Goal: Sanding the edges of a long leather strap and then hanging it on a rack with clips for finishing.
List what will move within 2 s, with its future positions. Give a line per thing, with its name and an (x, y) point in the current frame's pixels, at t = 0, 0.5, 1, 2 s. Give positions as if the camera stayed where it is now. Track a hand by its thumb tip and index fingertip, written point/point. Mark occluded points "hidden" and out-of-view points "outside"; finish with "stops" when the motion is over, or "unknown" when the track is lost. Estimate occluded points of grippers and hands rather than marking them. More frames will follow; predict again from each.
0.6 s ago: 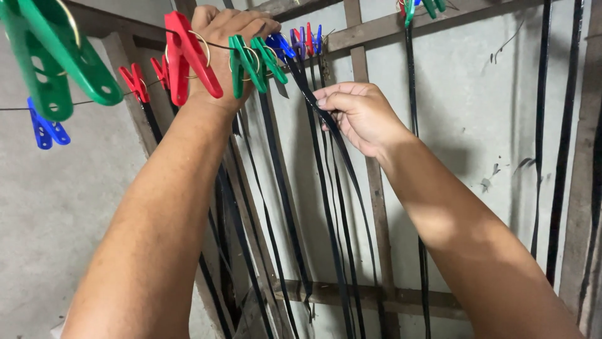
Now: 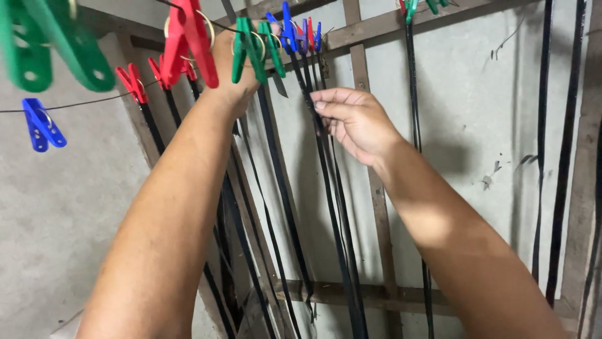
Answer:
long black leather strap: (330, 198) (314, 194) (311, 201) (310, 206)
left hand: (271, 30)/(270, 47) (269, 30)/(266, 34) (270, 29)/(270, 30) (218, 151)/(221, 133)
right hand: (318, 110)/(310, 96) (330, 183)/(313, 175) (331, 229)/(317, 218) (341, 267)/(326, 258)

